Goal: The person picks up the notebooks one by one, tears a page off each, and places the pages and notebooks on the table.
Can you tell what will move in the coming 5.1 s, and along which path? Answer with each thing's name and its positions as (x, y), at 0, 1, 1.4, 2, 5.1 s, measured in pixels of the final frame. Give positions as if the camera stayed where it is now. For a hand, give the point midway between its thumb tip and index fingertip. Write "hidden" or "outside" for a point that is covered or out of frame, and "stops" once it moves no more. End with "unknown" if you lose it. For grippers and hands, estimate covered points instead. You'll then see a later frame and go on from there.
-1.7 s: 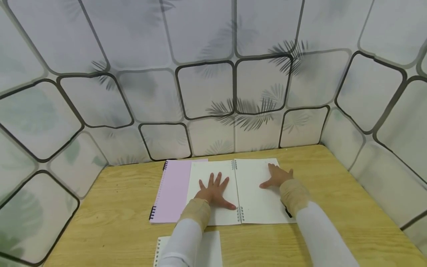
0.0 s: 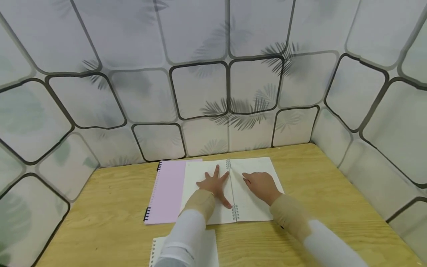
white notebook page with punched holes: (254, 191) (254, 186) (254, 187) (253, 200) hidden
right hand: (244, 178) (246, 188) (248, 193) (260, 216) unknown

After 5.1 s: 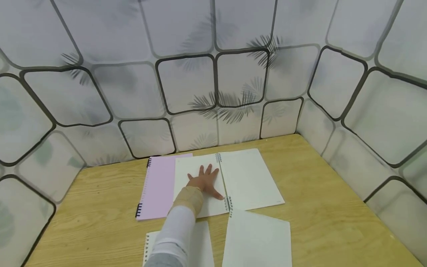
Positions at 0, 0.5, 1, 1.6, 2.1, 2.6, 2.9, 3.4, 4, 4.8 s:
white notebook page with punched holes: hidden hidden (276, 237) (264, 239) stops

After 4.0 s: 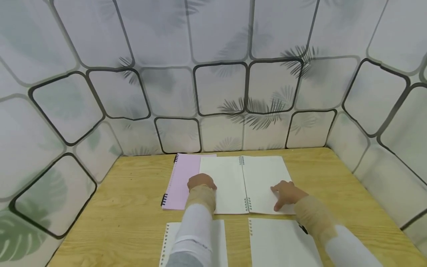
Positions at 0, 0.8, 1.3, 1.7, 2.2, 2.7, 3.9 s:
spiral notebook with purple and white cover: (245, 185) (245, 185) (245, 183) (251, 182) (265, 182) (273, 182) (266, 182)
left hand: (209, 187) (208, 186) (204, 170) (218, 159) (246, 152) (274, 159) (258, 192)
right hand: (273, 200) (273, 199) (273, 199) (273, 199) (277, 201) (276, 186) (293, 191)

